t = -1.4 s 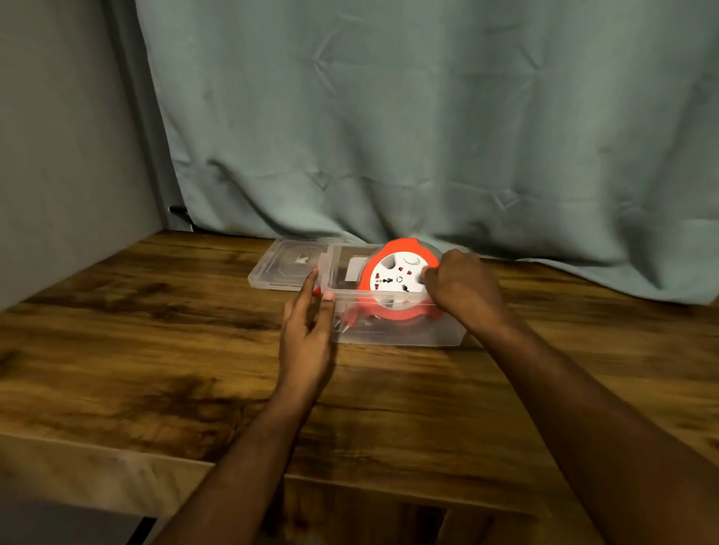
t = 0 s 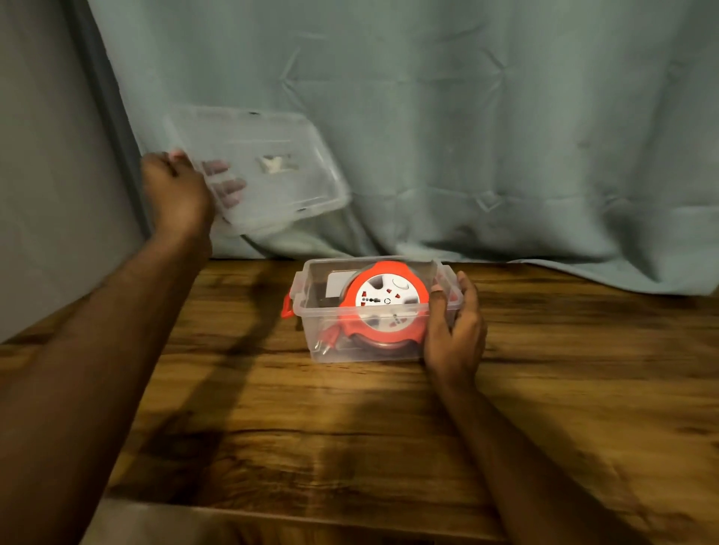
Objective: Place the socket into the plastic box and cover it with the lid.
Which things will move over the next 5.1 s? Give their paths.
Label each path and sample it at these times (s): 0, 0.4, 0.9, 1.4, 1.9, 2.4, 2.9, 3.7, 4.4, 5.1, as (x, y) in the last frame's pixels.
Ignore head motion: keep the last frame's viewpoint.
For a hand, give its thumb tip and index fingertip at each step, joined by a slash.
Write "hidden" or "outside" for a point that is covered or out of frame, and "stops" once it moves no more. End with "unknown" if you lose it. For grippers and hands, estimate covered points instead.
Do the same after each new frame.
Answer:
clear plastic lid: (258, 169) (365, 269) (377, 279) stops
left hand: (173, 156)/(202, 165) (280, 254)/(289, 267) (305, 266)/(305, 261) (324, 251)/(321, 249) (333, 264)/(323, 254) (334, 266)/(323, 249) (306, 273)/(305, 259) (310, 267)/(311, 256) (316, 264)/(302, 275) (333, 321)/(329, 289)
right hand: (439, 287)/(462, 271) (441, 284)/(468, 268) (448, 284)/(468, 273) (440, 246)/(448, 232) (419, 265)/(415, 247) (376, 256)/(379, 243) (431, 267)/(440, 276) (435, 263)/(440, 250) (416, 264)/(410, 262) (418, 311)/(424, 286)

